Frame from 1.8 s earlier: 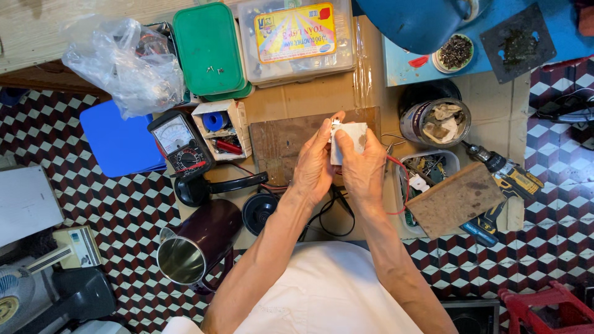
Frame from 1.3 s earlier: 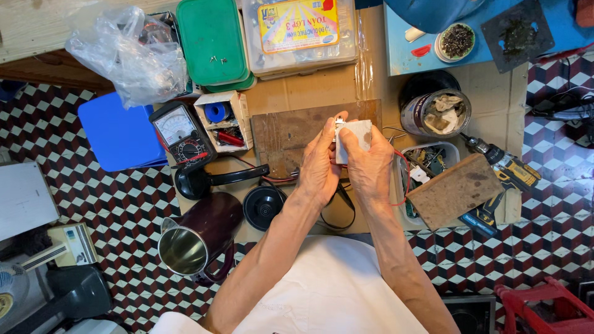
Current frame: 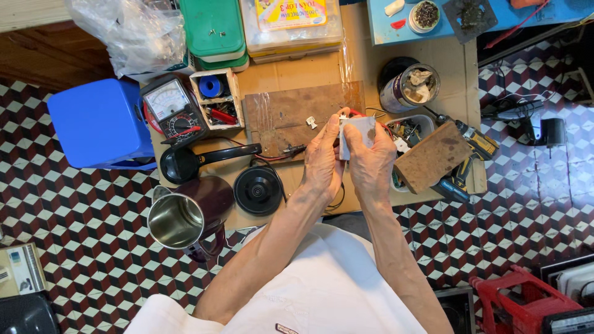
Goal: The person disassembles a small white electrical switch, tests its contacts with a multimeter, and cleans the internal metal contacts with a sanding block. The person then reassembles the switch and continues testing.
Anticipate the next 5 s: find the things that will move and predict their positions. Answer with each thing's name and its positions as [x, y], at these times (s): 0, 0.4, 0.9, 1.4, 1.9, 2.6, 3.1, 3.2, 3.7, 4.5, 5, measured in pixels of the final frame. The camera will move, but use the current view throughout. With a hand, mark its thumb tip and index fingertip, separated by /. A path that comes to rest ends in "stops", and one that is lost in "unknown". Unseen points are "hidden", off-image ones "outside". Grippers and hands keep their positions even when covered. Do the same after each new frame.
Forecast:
small white electrical switch: [343, 119] [335, 120] [329, 123] [334, 120] [338, 118] [339, 118] [338, 116] stops
gray sanding block: [357, 136] [351, 138] [344, 141] [350, 138] [354, 136] [354, 138] [353, 134] stops
left hand: [331, 119]/[347, 112] [323, 122]/[339, 115] [317, 124]/[330, 116] [322, 119]/[337, 112] [326, 121]/[340, 113] [326, 120]/[340, 113] [327, 117]/[342, 108] stops
right hand: [349, 127]/[350, 121] [342, 131]/[341, 129] [336, 132]/[336, 129] [340, 130]/[340, 127] [344, 127]/[344, 120] [343, 129]/[342, 124] [343, 126]/[343, 121] stops

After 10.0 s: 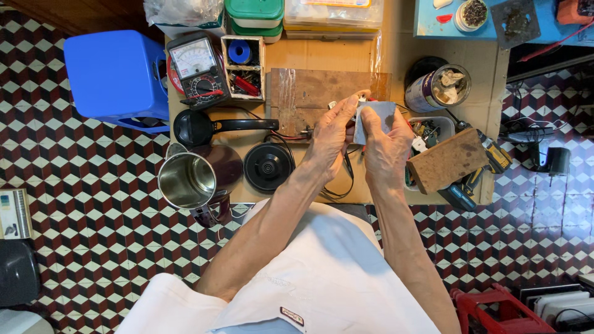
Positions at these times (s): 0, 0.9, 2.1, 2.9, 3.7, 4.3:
small white electrical switch: [361, 101] [359, 101] [363, 67] stops
gray sanding block: [374, 122] [372, 122] [368, 92] stops
left hand: [353, 98]/[368, 93] [349, 99]/[364, 95] [355, 62]/[364, 62] [352, 64]/[359, 67] [355, 60]/[363, 60] [354, 61]/[362, 63]
right hand: [368, 109]/[365, 109] [365, 107]/[364, 104] [374, 68]/[371, 69] [372, 65]/[368, 64] [370, 65]/[366, 66] [368, 67]/[365, 69]

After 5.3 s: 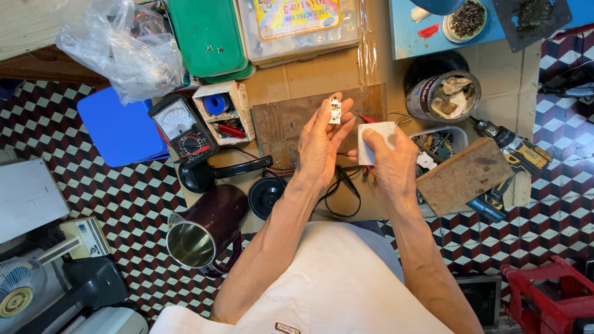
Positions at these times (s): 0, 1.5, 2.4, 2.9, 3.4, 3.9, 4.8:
small white electrical switch: [335, 110] [315, 127] [264, 177] [257, 184] [230, 199] [255, 190] [236, 212]
gray sanding block: [376, 142] [397, 110] stops
red multimeter probe: [368, 120] [376, 127] [362, 125] [347, 165] [337, 169] [454, 208] [342, 199]
left hand: [322, 105]/[337, 96] [305, 123]/[312, 113] [260, 179]/[263, 165] [254, 189]/[255, 173] [226, 202]/[221, 183] [253, 193]/[248, 174] [232, 215]/[230, 198]
right hand: [368, 132]/[364, 129] [383, 141]/[384, 136] [372, 140]/[371, 134] [349, 173]/[350, 166] [342, 173]/[340, 163] [436, 201]/[428, 200] [337, 201]/[340, 197]

